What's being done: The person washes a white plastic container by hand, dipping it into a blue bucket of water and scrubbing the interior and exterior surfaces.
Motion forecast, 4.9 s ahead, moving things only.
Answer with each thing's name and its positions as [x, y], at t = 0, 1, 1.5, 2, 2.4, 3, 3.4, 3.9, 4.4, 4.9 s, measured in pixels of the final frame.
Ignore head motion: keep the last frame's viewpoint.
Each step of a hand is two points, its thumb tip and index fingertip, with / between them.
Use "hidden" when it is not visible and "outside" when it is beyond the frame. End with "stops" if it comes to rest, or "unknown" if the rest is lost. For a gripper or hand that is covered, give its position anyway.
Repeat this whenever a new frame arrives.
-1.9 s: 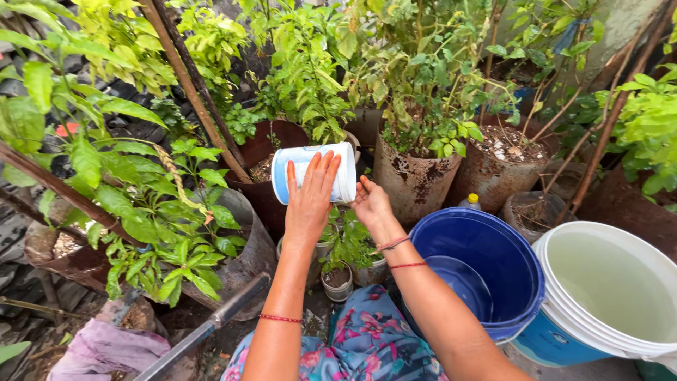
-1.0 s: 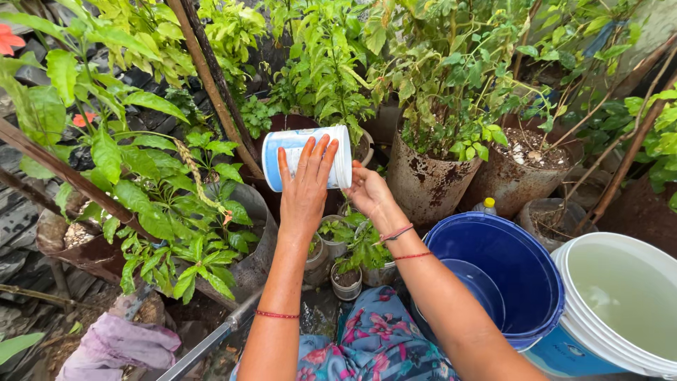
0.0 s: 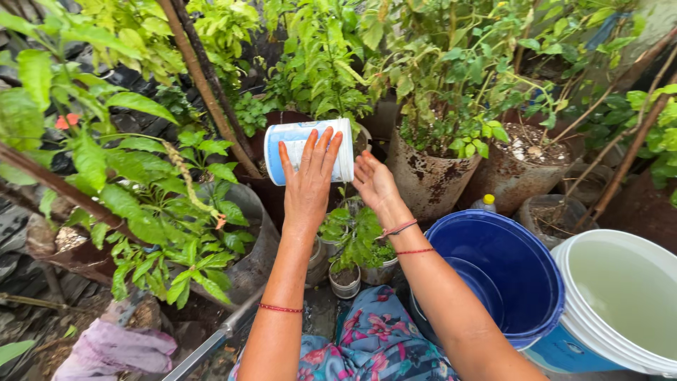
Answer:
small white plastic container with blue label: [309, 151] [318, 167] [306, 169] [328, 165] [365, 167] [473, 235] [462, 296] [455, 288] [452, 287] [475, 257]
left hand: [314, 171]/[336, 131] [324, 189]/[348, 150] [317, 194]/[344, 154] [336, 191]/[368, 156] [372, 193]/[407, 160] [475, 266]/[453, 211] [457, 301]/[448, 267] [453, 291]/[445, 263] [452, 291]/[444, 262] [478, 287]/[448, 239]
right hand: [371, 156]/[363, 149] [359, 180]/[360, 171] [340, 176]/[326, 174] [358, 168]/[345, 166] [392, 172]/[379, 167] [464, 249]/[464, 234] [455, 284]/[448, 268] [436, 282]/[441, 279] [446, 267]/[442, 259] [462, 249]/[464, 238]

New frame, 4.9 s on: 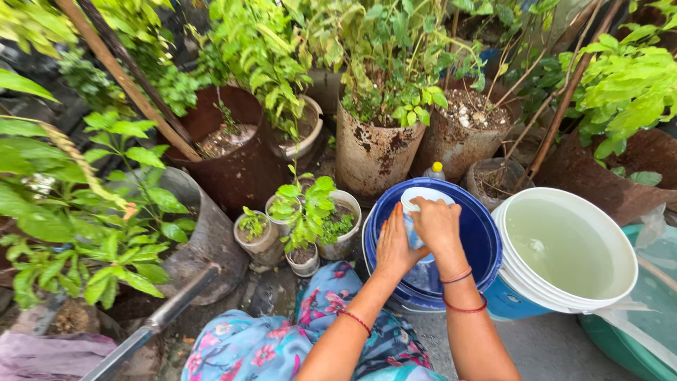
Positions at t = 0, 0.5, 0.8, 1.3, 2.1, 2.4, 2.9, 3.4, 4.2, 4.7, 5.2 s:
small white plastic container with blue label: [423, 220] [338, 174] [296, 155] [281, 133] [268, 119] [270, 117] [271, 119] [255, 124] [229, 105] [221, 96] [216, 90]
left hand: [428, 249]/[396, 205] [362, 202]/[328, 150] [322, 188]/[311, 127] [302, 163]/[299, 104] [284, 147]/[287, 92] [288, 147]/[286, 88] [283, 142]/[292, 91] [280, 154]/[271, 94] [248, 135]/[247, 75] [238, 120]/[242, 67] [234, 111]/[237, 60]
right hand: [411, 214]/[413, 203] [384, 154]/[378, 148] [362, 150]/[355, 143] [358, 132]/[347, 126] [340, 126]/[329, 118] [343, 128]/[333, 120] [343, 131]/[335, 123] [327, 128]/[326, 114] [307, 126]/[301, 114] [294, 122]/[290, 108] [288, 121]/[282, 106]

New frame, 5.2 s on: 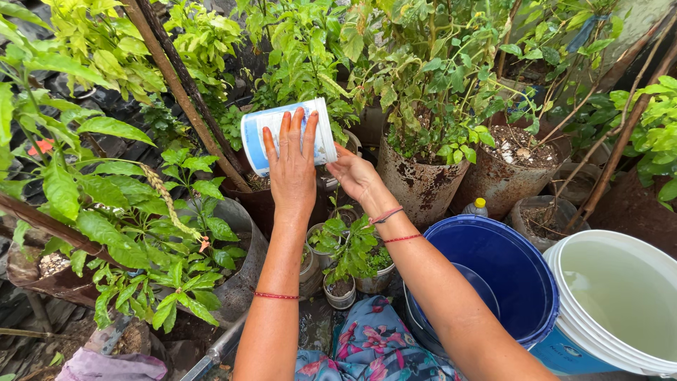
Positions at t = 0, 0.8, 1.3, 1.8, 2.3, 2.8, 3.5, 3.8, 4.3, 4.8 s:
small white plastic container with blue label: [288, 137] [276, 128] [283, 114] [288, 102] [290, 105] [266, 117] [247, 136] [239, 145] [230, 154] [216, 158]
left hand: [299, 155]/[311, 112] [291, 146]/[298, 104] [296, 134]/[305, 91] [301, 123]/[310, 79] [303, 126]/[311, 82] [280, 139]/[290, 92] [263, 155]/[269, 109] [257, 164]/[263, 116] [249, 174]/[253, 126] [235, 178]/[242, 129]
right hand: [338, 159]/[332, 145] [323, 150]/[313, 141] [326, 136]/[316, 130] [336, 129]/[331, 122] [331, 131]/[324, 120] [317, 144]/[307, 132] [304, 154]/[290, 144] [301, 161]/[293, 148] [296, 167]/[283, 154] [286, 162]/[272, 155]

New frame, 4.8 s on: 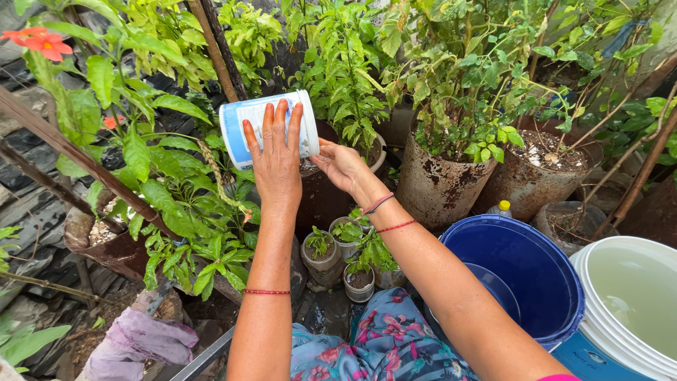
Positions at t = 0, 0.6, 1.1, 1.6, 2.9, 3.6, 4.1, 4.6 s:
small white plastic container with blue label: [269, 129] [274, 131] [300, 126] [337, 116] [355, 168] [349, 185] [463, 225] [482, 298]
left hand: [282, 150]/[295, 103] [290, 151]/[300, 106] [308, 148]/[329, 102] [348, 136]/[368, 94] [365, 191]/[388, 153] [353, 204]/[380, 165] [471, 250]/[445, 202] [479, 304]/[479, 276]
right hand: [323, 145]/[310, 138] [322, 149]/[308, 140] [348, 143]/[338, 136] [378, 137]/[368, 132] [377, 196]/[370, 193] [387, 204]/[385, 178] [465, 239]/[466, 221] [468, 293]/[463, 284]

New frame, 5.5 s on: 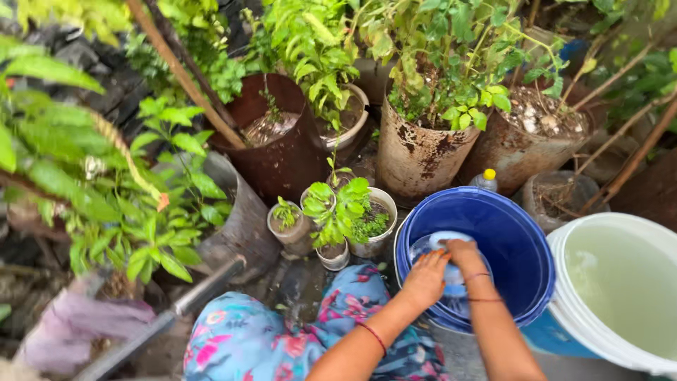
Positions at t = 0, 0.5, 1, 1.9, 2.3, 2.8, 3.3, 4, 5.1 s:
small white plastic container with blue label: [449, 262] [441, 234] [413, 226] [474, 213] [445, 207] [443, 276] [439, 271] [547, 219] [439, 277]
left hand: [444, 282]/[447, 252] [456, 283]/[418, 223] [424, 247]/[383, 199] [485, 263]/[454, 186] [436, 213]/[421, 178] [444, 282]/[443, 252] [443, 277]/[438, 246] [530, 262]/[474, 200] [431, 275]/[427, 265]
right hand: [439, 250]/[434, 237] [434, 244]/[430, 227] [396, 244]/[411, 232] [465, 224]/[490, 222] [429, 177]/[441, 162] [421, 268]/[426, 259] [422, 261]/[424, 253] [490, 245]/[528, 250] [425, 260]/[427, 260]

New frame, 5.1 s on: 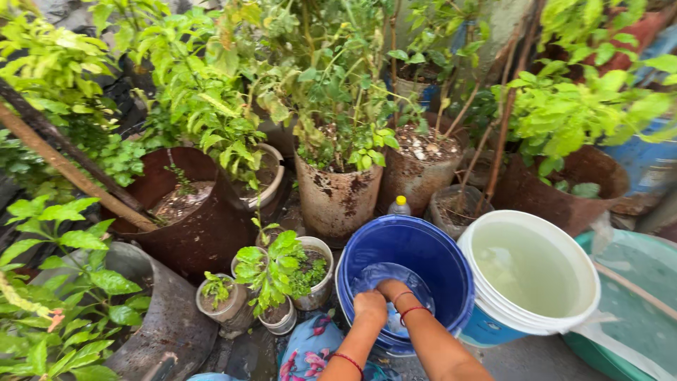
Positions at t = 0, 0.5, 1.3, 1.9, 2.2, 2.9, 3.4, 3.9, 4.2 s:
small white plastic container with blue label: [389, 307] [392, 293] [439, 269] [332, 246] [394, 268] [388, 299] [386, 271] [345, 280] [293, 306]
left hand: [381, 307]/[375, 298] [390, 302]/[374, 270] [434, 310]/[380, 280] [337, 245]/[300, 219] [399, 284]/[372, 246] [388, 297]/[379, 272] [389, 292]/[362, 255] [361, 285]/[305, 247] [322, 325]/[235, 313]
right hand: [373, 294]/[375, 293] [378, 275]/[380, 275] [393, 328]/[437, 328] [317, 241]/[326, 234] [385, 265]/[382, 251] [372, 289]/[372, 285] [379, 267]/[377, 258] [324, 286]/[336, 274] [271, 350]/[304, 346]

